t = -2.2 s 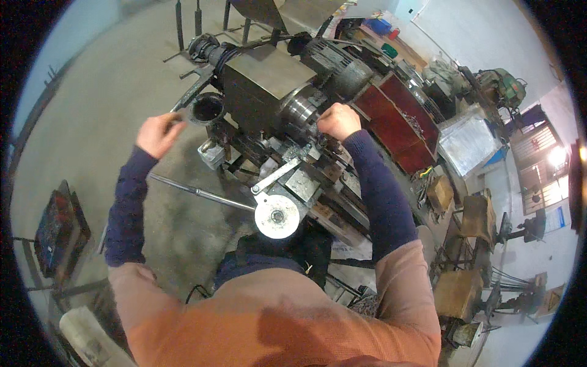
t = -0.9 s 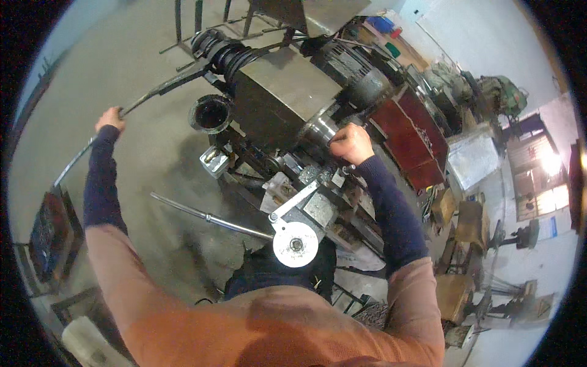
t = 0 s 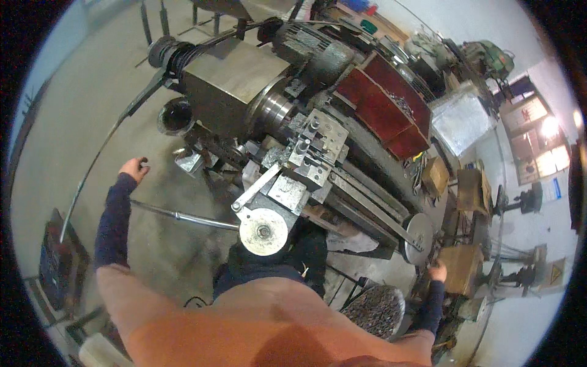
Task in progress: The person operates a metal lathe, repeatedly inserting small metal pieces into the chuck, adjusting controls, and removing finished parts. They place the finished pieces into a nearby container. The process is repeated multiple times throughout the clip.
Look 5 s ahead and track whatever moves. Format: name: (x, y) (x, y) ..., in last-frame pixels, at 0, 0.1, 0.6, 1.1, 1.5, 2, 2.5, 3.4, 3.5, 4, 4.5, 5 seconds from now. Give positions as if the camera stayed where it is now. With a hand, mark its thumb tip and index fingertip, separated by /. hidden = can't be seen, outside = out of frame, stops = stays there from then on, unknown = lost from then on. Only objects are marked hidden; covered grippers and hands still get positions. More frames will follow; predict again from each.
steel feed lever with pale disc: (194, 219) (194, 219) (187, 223) (188, 219) (186, 213) (212, 187) stops
steel feed lever with large gray disc: (435, 261) (427, 267) (416, 278) (410, 280) (417, 279) (416, 277) (414, 281) (433, 281) stops
lathe carriage with tool slide: (314, 152) (310, 151) (306, 149) (307, 149) (305, 146) (312, 137) (314, 140) stops
left hand: (144, 170)/(141, 163) (136, 179)/(133, 175) (129, 198)/(127, 197) (125, 192)/(124, 190) (127, 191)/(127, 192) (176, 137)/(176, 141) (176, 137)/(176, 142) (179, 157)/(171, 154) (186, 156)/(177, 154) (189, 160)/(181, 157) (161, 159)/(157, 152) (88, 154)/(82, 159)
right hand: (428, 262)/(433, 258) (425, 272)/(430, 270) (410, 291)/(416, 291) (402, 293)/(407, 294) (412, 289)/(416, 293) (413, 287)/(417, 290) (408, 289)/(413, 293) (390, 289)/(398, 285) (389, 291)/(395, 286) (409, 248)/(413, 241) (362, 170)/(364, 154) (280, 130)/(287, 121)

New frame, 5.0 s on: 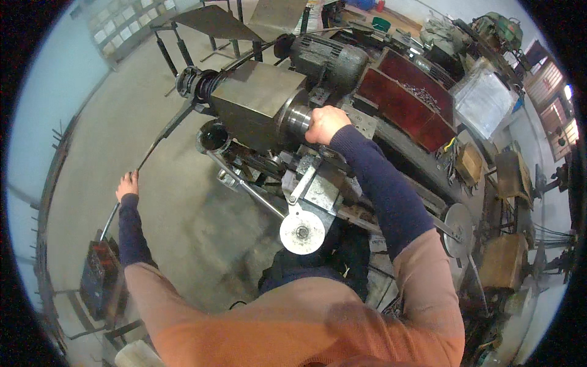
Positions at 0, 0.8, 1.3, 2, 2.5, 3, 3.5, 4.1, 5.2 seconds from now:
long curved steel clamp lever: (145, 160) (174, 175) (185, 165) stops
small metal sleeve: hidden (352, 157) (389, 208) (394, 204) (439, 111) hidden hidden hidden hidden
left hand: (136, 172)/(129, 177) (178, 201)/(167, 200) (265, 172)/(262, 170) (261, 170)/(259, 169) (260, 171)/(258, 169) (249, 166)/(246, 162) (242, 159)/(237, 154) (242, 161)/(237, 155) (380, 229)/(373, 228)
right hand: (313, 136)/(319, 128) (362, 186)/(353, 165) (387, 236)/(383, 213) (396, 237)/(390, 211) (437, 139)/(437, 117) (431, 258)/(438, 244) (425, 311)/(430, 306) (413, 295)/(418, 294) (383, 256)/(380, 234)

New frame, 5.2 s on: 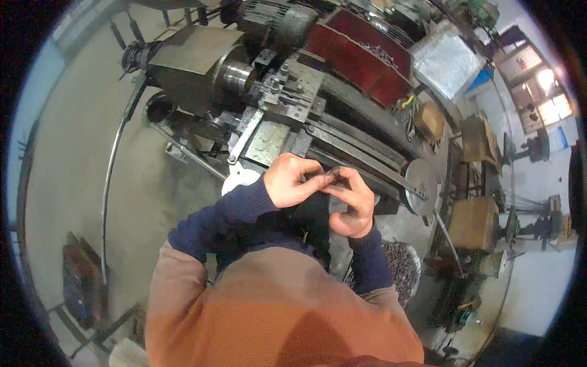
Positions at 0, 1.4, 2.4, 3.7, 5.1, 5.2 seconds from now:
long curved steel clamp lever: (114, 151) (94, 148) (96, 140) stops
steel feed lever with pale disc: (195, 159) (195, 159) (195, 159) (202, 161) (180, 200) (181, 196)
steel feed lever with large gray disc: (448, 239) (448, 239) (448, 239) (424, 247) stops
small metal sleeve: (328, 177) (260, 89) hidden hidden hidden hidden
left hand: (326, 180)/(320, 180) (87, 183)/(85, 178) (165, 147)/(164, 146) (172, 124)/(169, 125) (132, 196)/(127, 195) (132, 193)/(127, 191)
right hand: (334, 212)/(326, 186) (268, 99)/(263, 90) (418, 205)/(422, 193) (418, 262)/(423, 266) stops

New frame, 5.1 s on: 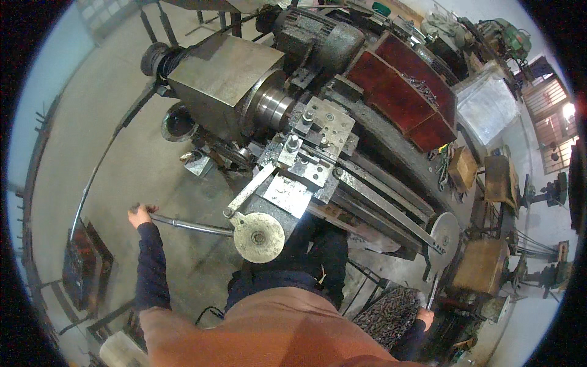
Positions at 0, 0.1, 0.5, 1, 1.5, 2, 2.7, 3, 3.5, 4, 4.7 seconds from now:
long curved steel clamp lever: (106, 150) (106, 150) (106, 150) (106, 150) (106, 150) (106, 150) (119, 161) (126, 166) (120, 177) stops
steel feed lever with large gray disc: (432, 295) (431, 296) (433, 291) (459, 281) (460, 292) stops
small metal sleeve: hidden hidden hidden hidden hidden hidden hidden (307, 118) (304, 207) stops
left hand: (142, 205)/(137, 202) (143, 202)/(137, 198) (141, 197)/(137, 194) (138, 194)/(135, 194) (200, 158)/(193, 158) (190, 164)/(185, 158) (115, 187)/(111, 195) (133, 187)/(123, 192) (293, 201)/(297, 207) (299, 205)/(305, 212) (290, 199)/(302, 207)
right hand: (423, 309)/(425, 314) (422, 310)/(424, 314) (422, 302)/(430, 300) (452, 274)/(458, 275) (415, 296)/(423, 292) (444, 219)/(451, 204) (283, 117)/(287, 111) (303, 130)/(302, 120) (309, 235)/(303, 223) (309, 240)/(299, 220) (315, 234)/(300, 217)

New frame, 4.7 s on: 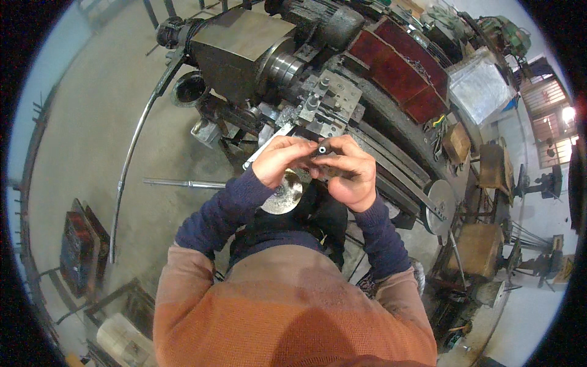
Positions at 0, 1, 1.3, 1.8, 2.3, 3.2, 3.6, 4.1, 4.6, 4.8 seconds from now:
long curved steel clamp lever: (135, 138) (135, 138) (135, 138) (134, 122) (123, 96) (121, 110) stops
steel feed lever with pale disc: (200, 184) (200, 184) (200, 184) (200, 184) (200, 184) (200, 184) (206, 187) (206, 180) (207, 179) (215, 165)
steel feed lever with large gray disc: (457, 255) (457, 255) (457, 255) (457, 255) (457, 255) (454, 250) (440, 261) (433, 259) (437, 257) (444, 254)
lathe carriage with tool slide: (328, 108) (328, 108) (328, 108) (328, 108) (328, 108) (328, 108) (328, 108) (325, 101) (333, 102) (337, 98)
small metal sleeve: (322, 150) (300, 83) (300, 80) (303, 80) (311, 78) hidden hidden hidden hidden hidden
left hand: (310, 144)/(320, 154) (222, 99)/(224, 97) (121, 146)/(116, 143) (117, 158)/(114, 154) (127, 111)/(126, 103) (154, 158)/(153, 158) (145, 180)/(145, 179) (149, 164)/(147, 162) (156, 161)/(154, 165) (175, 134)/(175, 137)
right hand: (332, 177)/(320, 158) (312, 93)/(307, 85) (308, 86)/(305, 80) (311, 87)/(306, 82) (325, 87)/(320, 76) (449, 256)/(455, 253) (431, 266)/(436, 268) (424, 274)/(427, 274) (429, 268)/(434, 272) (437, 265)/(442, 270)

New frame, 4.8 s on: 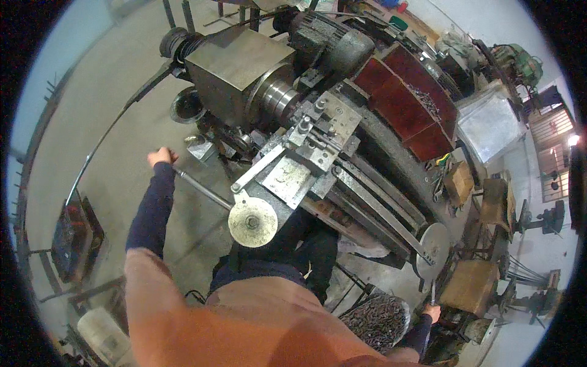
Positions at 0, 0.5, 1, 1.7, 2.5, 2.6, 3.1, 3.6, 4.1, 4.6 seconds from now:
long curved steel clamp lever: (111, 125) (111, 125) (111, 125) (111, 125) (111, 125) (111, 125) (114, 141) (128, 144) (134, 134) (148, 116)
steel feed lever with pale disc: (199, 186) (216, 174) (213, 172) (213, 167) stops
steel feed lever with large gray disc: (433, 295) (420, 300) (437, 296) (442, 309) stops
lathe carriage with tool slide: (323, 133) (329, 129) (334, 128) (319, 131) stops
left hand: (170, 146)/(170, 149) (192, 122)/(191, 125) (191, 123)/(190, 125) (196, 143)/(188, 138) (189, 150)/(186, 144) (175, 139)/(172, 132) (119, 149)/(111, 155) (128, 165)/(120, 170) (138, 157)/(130, 145) (226, 154)/(236, 144)
right hand: (425, 304)/(430, 309) (409, 312)/(414, 316) (432, 292)/(437, 291) (393, 307)/(405, 304) (409, 209)/(414, 193) (377, 169)/(379, 149) (291, 112)/(295, 109) (360, 109)/(365, 104) (444, 202)/(456, 191) (394, 320)/(400, 314)

